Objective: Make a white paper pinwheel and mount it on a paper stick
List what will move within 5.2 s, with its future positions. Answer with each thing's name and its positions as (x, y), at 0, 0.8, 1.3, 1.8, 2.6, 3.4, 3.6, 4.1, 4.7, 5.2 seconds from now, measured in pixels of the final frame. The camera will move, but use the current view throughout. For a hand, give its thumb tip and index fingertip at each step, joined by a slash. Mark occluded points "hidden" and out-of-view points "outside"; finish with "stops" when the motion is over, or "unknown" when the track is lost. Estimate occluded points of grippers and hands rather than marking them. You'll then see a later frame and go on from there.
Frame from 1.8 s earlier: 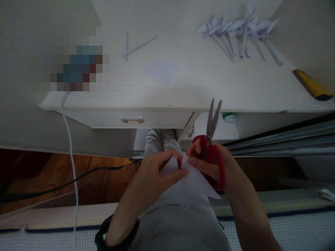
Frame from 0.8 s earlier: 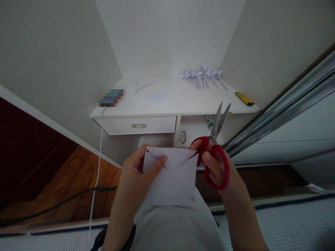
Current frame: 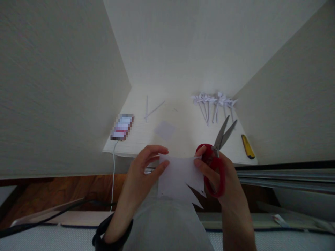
red-handled scissors: (215, 153) (197, 119) (192, 74) (195, 55) (225, 64) (215, 88) (207, 95) (207, 92) (206, 98) (208, 92)
white paper square with diagonal cuts: (180, 181) (157, 164) (132, 137) (122, 133) (147, 100) (167, 121) (168, 124) (170, 124) (168, 123) (170, 130)
left hand: (166, 161)/(167, 154) (156, 129)/(159, 139) (142, 114)/(148, 119) (132, 114)/(140, 115) (148, 103)/(150, 100) (167, 112)/(171, 116) (170, 116)/(173, 118) (173, 120)/(175, 118) (169, 115)/(172, 115) (169, 118)/(174, 110)
right hand: (191, 160)/(196, 161) (174, 126)/(176, 128) (156, 93)/(160, 94) (153, 83)/(151, 90) (171, 90)/(170, 94) (178, 108)/(183, 98) (176, 115)/(178, 101) (178, 113)/(184, 102) (174, 118)/(182, 105) (175, 112)/(186, 104)

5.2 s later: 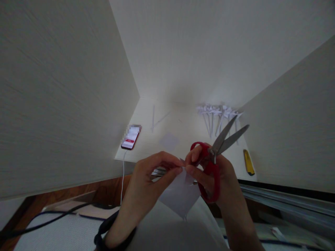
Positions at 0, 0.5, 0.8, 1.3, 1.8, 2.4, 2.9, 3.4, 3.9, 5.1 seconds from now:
red-handled scissors: (212, 155) (210, 155) (207, 157) (203, 165) (210, 156) (214, 162) (222, 166) (224, 168) (223, 168) (196, 126)
white paper square with diagonal cuts: (180, 188) (180, 188) (178, 187) (173, 181) (177, 180) (182, 186) (178, 186) (176, 186) (181, 189) (170, 169)
left hand: (179, 168)/(183, 168) (177, 167)/(180, 170) (174, 169)/(176, 174) (168, 168)/(171, 172) (170, 171)/(175, 176) (181, 171)/(186, 175) (184, 169)/(185, 166) (184, 171)/(184, 161) (183, 173)/(189, 172) (167, 157)/(168, 146)
right hand: (184, 167)/(193, 163) (182, 167)/(189, 165) (179, 169)/(186, 166) (176, 171)/(183, 166) (179, 169)/(191, 165) (183, 183)/(196, 169) (186, 181)/(200, 171) (185, 182)/(200, 172) (184, 185)/(200, 172) (163, 157)/(182, 141)

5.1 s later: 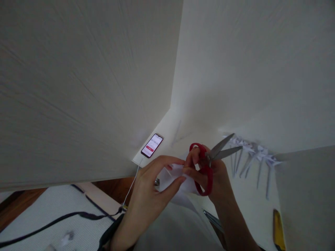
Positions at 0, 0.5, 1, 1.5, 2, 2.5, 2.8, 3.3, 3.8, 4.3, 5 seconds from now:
red-handled scissors: (208, 160) (247, 159) (250, 186) (229, 184) (222, 190) (225, 188) (226, 191) (226, 192) (225, 191) (237, 186) (235, 183)
white paper square with diagonal cuts: (181, 183) (209, 193) (237, 219) (236, 210) (229, 219) (236, 218) (238, 219) (237, 219) (233, 218) (239, 218) (232, 213)
left hand: (181, 173)/(184, 166) (203, 173)/(204, 175) (229, 189)/(232, 192) (230, 188)/(235, 189) (224, 190)/(228, 193) (228, 193)/(235, 196) (231, 194)/(235, 194) (230, 193)/(234, 196) (224, 192)/(232, 196) (226, 191)/(232, 195) (224, 187)/(221, 183)
right hand: (179, 172)/(195, 167) (228, 172)/(224, 169) (257, 200)/(237, 189) (225, 184)/(230, 186) (223, 190)/(223, 189) (226, 189)/(229, 190) (234, 196)/(228, 192) (236, 199)/(231, 194) (233, 195)/(235, 195) (226, 185)/(230, 188) (222, 192)/(231, 186)

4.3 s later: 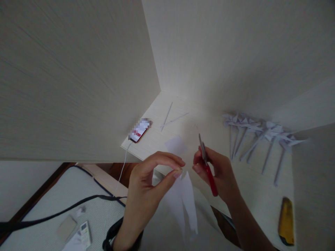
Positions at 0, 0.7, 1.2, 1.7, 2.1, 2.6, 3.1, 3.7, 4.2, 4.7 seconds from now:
red-handled scissors: (206, 165) (203, 160) (209, 157) (213, 148) (204, 153) (201, 155) (203, 157) (205, 175) stops
white paper square with diagonal cuts: (182, 202) (187, 197) (187, 192) (186, 193) (183, 186) (180, 178) (179, 172) (180, 172) (181, 163) (181, 173)
left hand: (178, 168)/(181, 173) (185, 165)/(181, 160) (183, 164)/(183, 157) (183, 166)/(185, 161) (174, 160)/(172, 158) (166, 156)/(160, 158) (164, 155)/(156, 159) (166, 156)/(160, 158) (180, 167)/(172, 160) (178, 170)/(174, 164)
right hand: (191, 164)/(197, 167) (183, 171)/(194, 164) (188, 162)/(191, 160) (188, 160)/(195, 157) (202, 155)/(203, 154) (201, 155)/(204, 154) (201, 155)/(204, 153) (198, 147)/(187, 148) (188, 152)/(192, 154) (186, 155)/(189, 156)

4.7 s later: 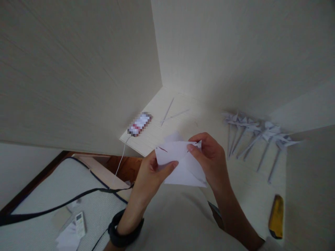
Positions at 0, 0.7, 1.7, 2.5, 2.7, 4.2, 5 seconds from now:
white paper square with diagonal cuts: (181, 162) (172, 160) (190, 155) (175, 155) (173, 155) (179, 162) (179, 160)
left hand: (178, 160)/(175, 155) (169, 159)/(163, 150) (179, 166)/(170, 146) (174, 165)/(181, 164) (175, 164)/(181, 162) (181, 164)/(179, 163) (181, 160)/(177, 153)
right hand: (187, 145)/(190, 146) (201, 151)/(199, 142) (198, 150)/(207, 156) (169, 172)/(170, 174) (167, 170)/(166, 175) (184, 163)/(183, 168) (186, 163)/(185, 165)

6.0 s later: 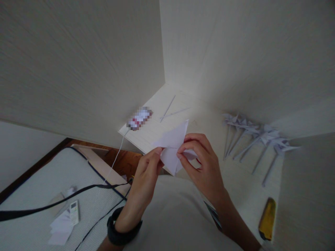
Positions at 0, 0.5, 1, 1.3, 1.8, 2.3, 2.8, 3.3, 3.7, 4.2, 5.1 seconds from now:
white paper square with diagonal cuts: (175, 149) (179, 147) (183, 143) (188, 146) (189, 145) (183, 133) (189, 137) (198, 154) (198, 160) (201, 167) (192, 159)
left hand: (162, 147)/(168, 151) (180, 158)/(178, 150) (187, 149)/(184, 145) (184, 148)/(182, 148) (188, 151)/(184, 152) (159, 127)/(156, 120) (171, 131)/(170, 132) (191, 158)/(194, 155) (195, 169)/(195, 161) (206, 173)/(202, 164) (192, 171)/(189, 156)
right hand: (182, 152)/(179, 153) (184, 154)/(181, 153) (191, 151)/(187, 147) (199, 147)/(196, 149) (198, 147)/(196, 150) (192, 138)/(190, 140) (195, 138)/(194, 140) (201, 158)/(199, 160) (200, 169)/(197, 171) (203, 168)/(201, 172) (195, 164)/(194, 168)

